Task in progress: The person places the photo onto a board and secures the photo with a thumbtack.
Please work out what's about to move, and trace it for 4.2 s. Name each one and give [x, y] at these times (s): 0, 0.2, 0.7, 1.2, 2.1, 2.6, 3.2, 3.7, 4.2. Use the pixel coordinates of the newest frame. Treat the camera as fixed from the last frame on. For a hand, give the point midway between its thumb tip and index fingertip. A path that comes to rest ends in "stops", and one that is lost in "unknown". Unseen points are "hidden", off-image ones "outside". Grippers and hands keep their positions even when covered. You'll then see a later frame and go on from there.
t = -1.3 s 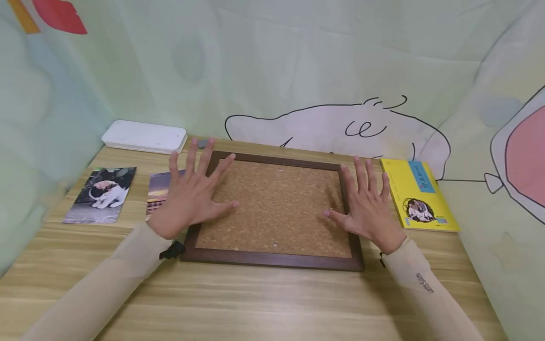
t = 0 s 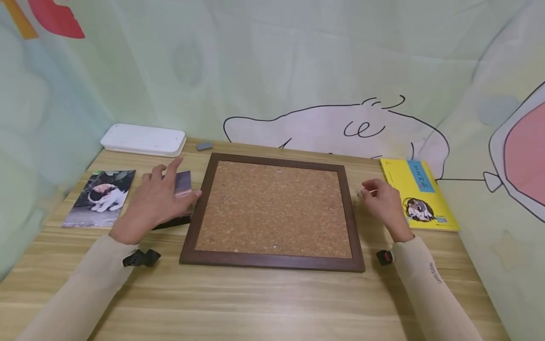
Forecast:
sunset pier photo: [177, 194] [177, 194] [174, 197] [174, 199] [165, 196] [172, 190] [207, 194] [227, 195] [243, 196]
small thumbtack: [359, 195] [359, 195] [357, 195] [358, 196] [358, 193] [356, 185] [345, 184] [323, 188] [315, 188]
left hand: [182, 175] [176, 177] [167, 186] [162, 190] [145, 176] [153, 169] [186, 171] [202, 171] [218, 175]
right hand: [351, 186] [349, 189] [348, 192] [346, 194] [349, 190] [346, 185] [334, 184] [314, 188] [306, 189]

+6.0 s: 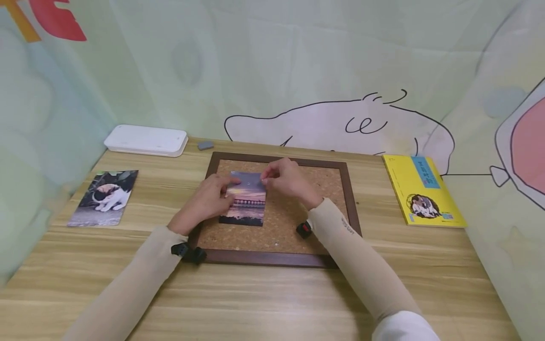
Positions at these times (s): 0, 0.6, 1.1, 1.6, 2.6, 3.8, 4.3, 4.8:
small thumbtack: [263, 180] [254, 182] [251, 182] [251, 182] [248, 181] hidden [249, 182] [249, 182]
left hand: [228, 189] [227, 190] [227, 190] [227, 189] [227, 189] [227, 189] [226, 188] [207, 186]
right hand: [253, 181] [244, 181] [240, 184] [243, 184] [242, 180] [239, 179] [244, 179] [267, 182]

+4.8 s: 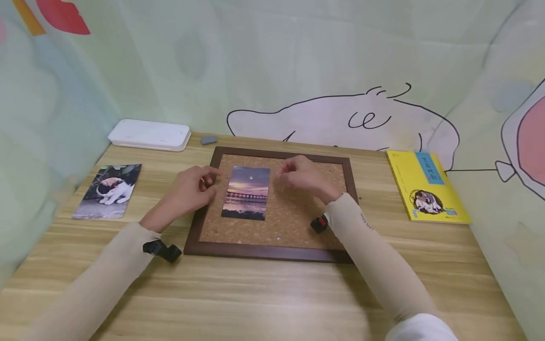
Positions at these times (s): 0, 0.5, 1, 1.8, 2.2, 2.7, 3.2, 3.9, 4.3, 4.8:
cat photo: [108, 191] [108, 191] [108, 191] [115, 191] [117, 191] [117, 192] [126, 187] [175, 173] [208, 173] [237, 180]
small thumbtack: [359, 197] hidden hidden [361, 197] [360, 197] [362, 197] [363, 192] [362, 184] [358, 186] [351, 185]
left hand: [209, 181] [145, 174] [119, 176] [100, 189] [100, 189] [95, 190] [96, 179] [147, 165] [176, 167] [206, 170]
right hand: [269, 177] [313, 182] [339, 183] [351, 195] [350, 196] [351, 197] [354, 191] [351, 185] [347, 184] [339, 183]

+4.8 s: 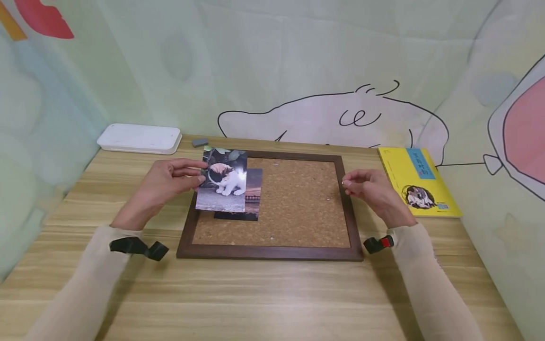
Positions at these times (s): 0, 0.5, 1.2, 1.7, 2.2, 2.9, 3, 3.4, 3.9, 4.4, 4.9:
cat photo: [222, 180] [243, 180] [271, 186] [287, 187] [294, 192] [300, 195] stops
small thumbtack: [342, 183] [335, 181] [328, 178] [326, 177] [322, 177] [314, 177] [312, 177] [305, 175] stops
left hand: [197, 172] [219, 171] [246, 177] [263, 178] [271, 185] [279, 192] stops
right hand: [332, 181] [324, 181] [318, 177] [316, 176] [313, 176] [304, 176] [302, 176] [295, 175] stops

